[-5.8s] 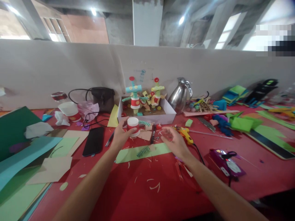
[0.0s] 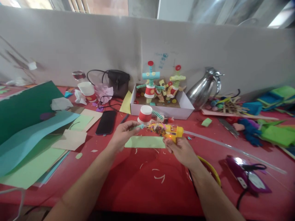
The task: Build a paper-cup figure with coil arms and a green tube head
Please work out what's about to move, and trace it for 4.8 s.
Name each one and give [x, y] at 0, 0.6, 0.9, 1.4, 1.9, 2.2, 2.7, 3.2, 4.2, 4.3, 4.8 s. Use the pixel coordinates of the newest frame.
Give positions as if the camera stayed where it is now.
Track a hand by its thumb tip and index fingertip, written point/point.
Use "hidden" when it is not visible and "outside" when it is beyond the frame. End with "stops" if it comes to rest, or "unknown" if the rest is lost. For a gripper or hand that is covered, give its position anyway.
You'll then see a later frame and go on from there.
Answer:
green paper coil arm: [139, 128] [139, 128] [140, 129] [139, 126] [128, 118] [130, 105] [130, 113] stops
yellow hot glue gun: [170, 131] [168, 132] [169, 132] [168, 132] [195, 131] [196, 133] stops
left hand: [142, 128]/[141, 125] [143, 129]/[141, 126] [143, 130]/[142, 127] [141, 127]/[140, 124] [132, 117]/[130, 116] [133, 107]/[132, 106] [134, 112]/[135, 110] [136, 111]/[137, 110] [137, 113]/[138, 105] [134, 111]/[134, 102] [127, 108]/[126, 100]
right hand: [165, 137]/[169, 149] [163, 138]/[172, 152] [164, 137]/[172, 152] [166, 136]/[170, 151] [193, 129]/[199, 133] [150, 119]/[159, 106] [145, 118]/[145, 109] [144, 117]/[145, 108] [143, 117]/[143, 108] [143, 117]/[144, 107] [146, 117]/[146, 104]

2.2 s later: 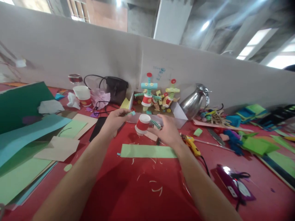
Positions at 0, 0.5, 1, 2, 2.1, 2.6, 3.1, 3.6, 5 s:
green paper coil arm: [130, 114] [130, 120] [131, 119] [132, 120] [132, 119] [131, 121] [131, 120] [133, 118] [136, 120]
left hand: [134, 115]/[132, 114] [133, 120]/[134, 119] [135, 120]/[136, 118] [137, 122]/[137, 114] [135, 120]/[134, 111] [128, 116]/[126, 108] [93, 100]/[94, 99] [137, 120]/[138, 116] [142, 125]/[144, 114]
right hand: [149, 128]/[158, 116] [144, 126]/[144, 117] [143, 126]/[144, 117] [142, 125]/[143, 116] [142, 125]/[143, 116] [145, 126]/[146, 113] [184, 106]/[181, 109] [142, 124]/[143, 120] [167, 127]/[165, 121]

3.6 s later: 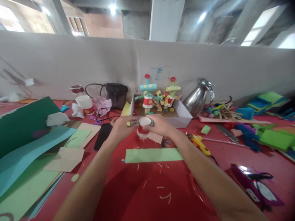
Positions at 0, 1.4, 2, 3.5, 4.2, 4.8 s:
left hand: [138, 124]/[139, 120] [143, 129]/[144, 117] [162, 141]/[163, 137] [160, 125]/[160, 128] [159, 124]/[159, 126] [159, 124]/[158, 126]
right hand: [143, 128]/[144, 123] [170, 129]/[168, 121] [164, 128]/[162, 125] [163, 129]/[162, 130] stops

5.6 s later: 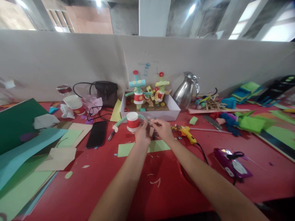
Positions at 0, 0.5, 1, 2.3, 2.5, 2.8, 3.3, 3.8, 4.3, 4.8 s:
red and white paper cup figure: [133, 122] [133, 122] [133, 122] [133, 122] [133, 122] [133, 122] [133, 122] [133, 122] [126, 130] [130, 125]
green paper coil arm: [121, 121] [121, 121] [121, 121] [117, 127] [116, 128] [117, 127] [117, 126] [117, 126] [120, 123] [122, 120]
left hand: [146, 119]/[147, 120] [146, 119]/[147, 121] [144, 132]/[142, 130] [116, 130]/[112, 130] [116, 130]/[113, 130] [115, 130]/[112, 128] [114, 136]/[112, 126] [113, 131]/[115, 128] [114, 131]/[114, 125] [120, 124]/[121, 118]
right hand: [152, 123]/[150, 123] [152, 125]/[150, 121] [160, 126]/[159, 121] [122, 125]/[118, 128] [121, 125]/[118, 129] [122, 125]/[118, 128] [121, 124]/[118, 127] [121, 124]/[118, 126] [124, 122]/[117, 119] [131, 122]/[132, 113]

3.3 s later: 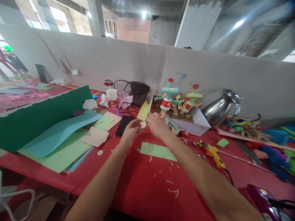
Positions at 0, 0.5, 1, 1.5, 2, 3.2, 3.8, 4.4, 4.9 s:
red and white paper cup figure: [166, 122] [166, 122] [157, 129] [161, 125] stops
green paper coil arm: [146, 123] [146, 122] [148, 121] [152, 118] [154, 117] [153, 117] stops
left hand: [142, 131]/[141, 121] [142, 126]/[144, 124] [142, 126]/[143, 121] [149, 122]/[152, 117] [155, 120]/[158, 118] [154, 119]/[155, 117] [159, 118]/[157, 117] [128, 108]/[130, 112] [129, 124]/[126, 119]
right hand: [151, 122]/[147, 124] [150, 121]/[147, 123] [154, 121]/[148, 116] [160, 122]/[162, 114] [160, 123]/[161, 122] [158, 123]/[161, 121] [159, 124]/[162, 122] [157, 123]/[160, 114] [208, 105]/[201, 109]

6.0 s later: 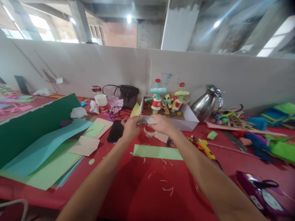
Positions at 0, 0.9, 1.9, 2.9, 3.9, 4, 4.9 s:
left hand: [143, 123]/[145, 118] [143, 125]/[144, 116] [133, 132]/[127, 121] [132, 132]/[130, 121] [145, 121]/[148, 120] [145, 121]/[149, 120] [125, 135]/[124, 134]
right hand: [150, 125]/[150, 121] [148, 126]/[148, 117] [178, 140]/[176, 136] [172, 131]/[170, 122] [152, 124]/[153, 122] [152, 124]/[153, 122] [172, 151]/[168, 154]

